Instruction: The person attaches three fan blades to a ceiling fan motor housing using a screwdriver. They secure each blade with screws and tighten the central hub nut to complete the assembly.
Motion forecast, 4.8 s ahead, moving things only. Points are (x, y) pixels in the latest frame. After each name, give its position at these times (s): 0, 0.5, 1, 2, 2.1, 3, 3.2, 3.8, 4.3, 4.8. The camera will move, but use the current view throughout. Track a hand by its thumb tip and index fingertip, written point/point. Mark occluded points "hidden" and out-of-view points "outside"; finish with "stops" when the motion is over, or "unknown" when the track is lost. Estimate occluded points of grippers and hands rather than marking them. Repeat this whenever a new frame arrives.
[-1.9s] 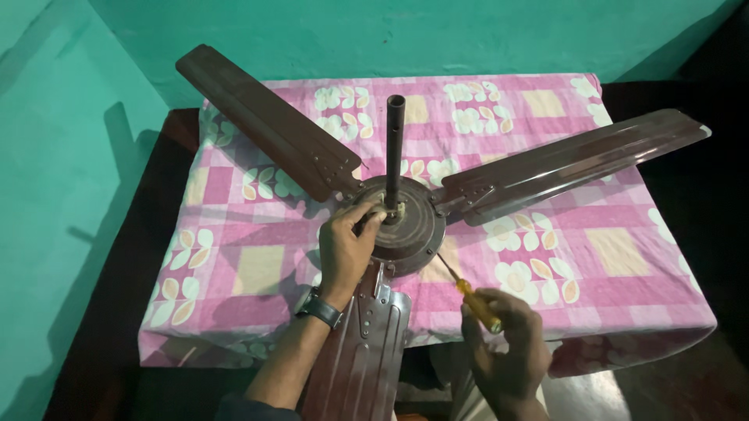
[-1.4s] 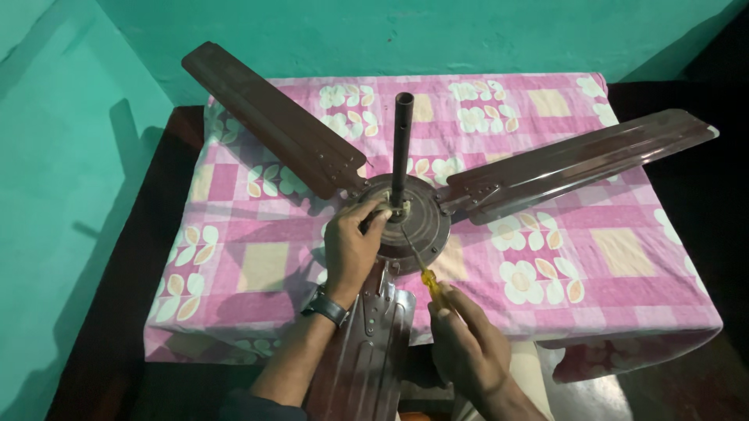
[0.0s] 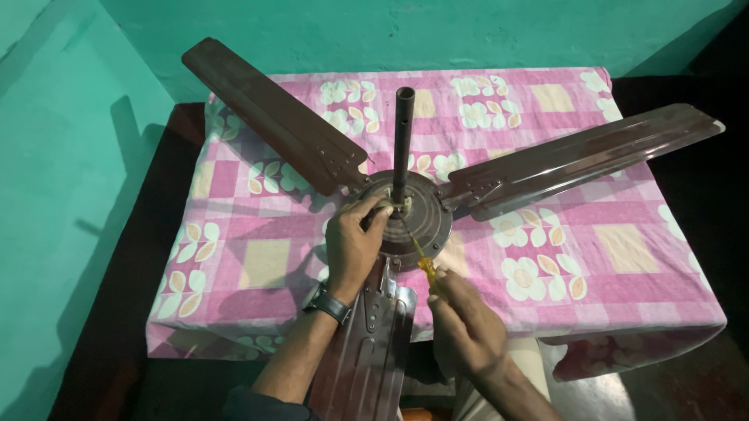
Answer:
yellow-handled screwdriver: (426, 265) (425, 273) (425, 275) (424, 275) (425, 275) (417, 277) (416, 277) (412, 280) (412, 282) (403, 282)
left hand: (389, 210)/(385, 196) (388, 211)/(384, 194) (388, 212)/(384, 194) (387, 212)/(384, 194) (387, 212)/(384, 192) (411, 247)/(400, 257) (415, 267)/(409, 281) (420, 263)/(413, 278) (414, 270)/(423, 272) (422, 266)/(419, 270)
right hand: (434, 297)/(438, 295) (434, 307)/(430, 293) (429, 318)/(420, 291) (431, 317)/(425, 293) (430, 306)/(431, 286) (428, 298)/(433, 283) (430, 296)/(430, 290) (407, 318)/(417, 305) (418, 312)/(406, 312) (407, 324)/(406, 315)

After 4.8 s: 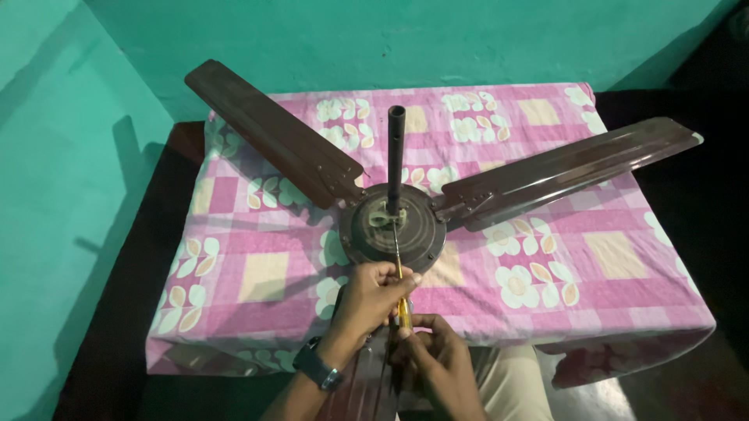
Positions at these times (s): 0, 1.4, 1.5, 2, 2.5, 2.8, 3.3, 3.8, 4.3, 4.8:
left hand: (420, 275)/(417, 279) (417, 293)/(416, 297) (416, 295)/(416, 299) (414, 296)/(421, 288) (420, 289)/(421, 297) (415, 285)/(422, 290) (420, 286)/(416, 293) (413, 287)/(419, 287) (418, 287)/(421, 284) (415, 283)/(415, 289)
right hand: (406, 333)/(405, 324) (411, 344)/(414, 337) (418, 346)/(412, 334) (428, 339)/(404, 335) (417, 348)/(409, 342) (426, 340)/(402, 336) (417, 347)/(408, 342) (425, 342)/(400, 342) (418, 342)/(402, 343) (413, 344)/(410, 333)

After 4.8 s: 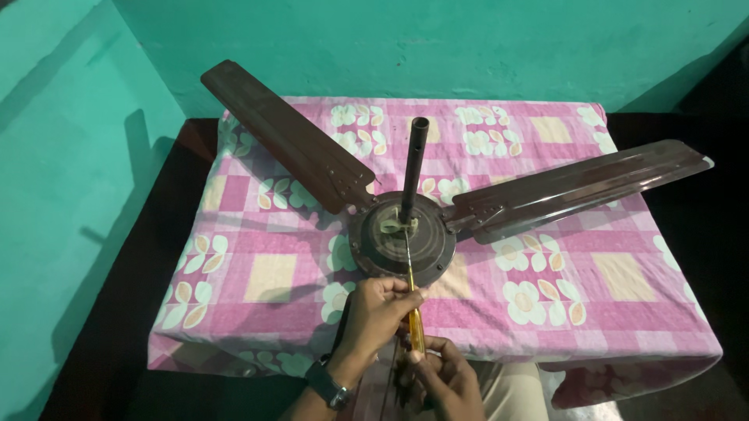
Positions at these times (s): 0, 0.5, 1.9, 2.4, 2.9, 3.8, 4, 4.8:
left hand: (422, 293)/(422, 299) (418, 292)/(427, 289) (419, 291)/(425, 291) (422, 287)/(428, 295) (418, 285)/(425, 295) (413, 277)/(420, 273) (421, 275)/(423, 279) (409, 218)/(403, 221)
right hand: (417, 354)/(414, 343) (434, 350)/(408, 335) (412, 357)/(406, 352) (407, 362)/(408, 353) (409, 360)/(412, 353) (413, 360)/(417, 345) (420, 341)/(430, 321) (416, 317)/(407, 300)

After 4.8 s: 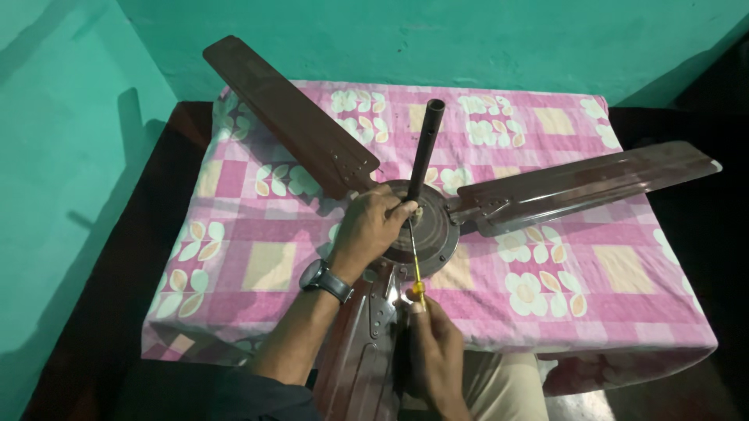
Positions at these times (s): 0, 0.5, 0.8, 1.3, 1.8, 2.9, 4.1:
yellow-handled screwdriver: (418, 285) (416, 286) (416, 286) (454, 300) (459, 275) (456, 274) (456, 299)
left hand: (415, 203)/(408, 206) (414, 205)/(404, 209) (415, 204)/(407, 207) (408, 213)/(409, 196) (404, 229)/(395, 185) (405, 229)/(393, 184) (381, 147)/(348, 108)
right hand: (418, 302)/(409, 286) (405, 316)/(427, 275) (410, 313)/(427, 277) (450, 324)/(463, 303) (453, 289)/(467, 283) (448, 296)/(469, 276) (461, 152)/(490, 115)

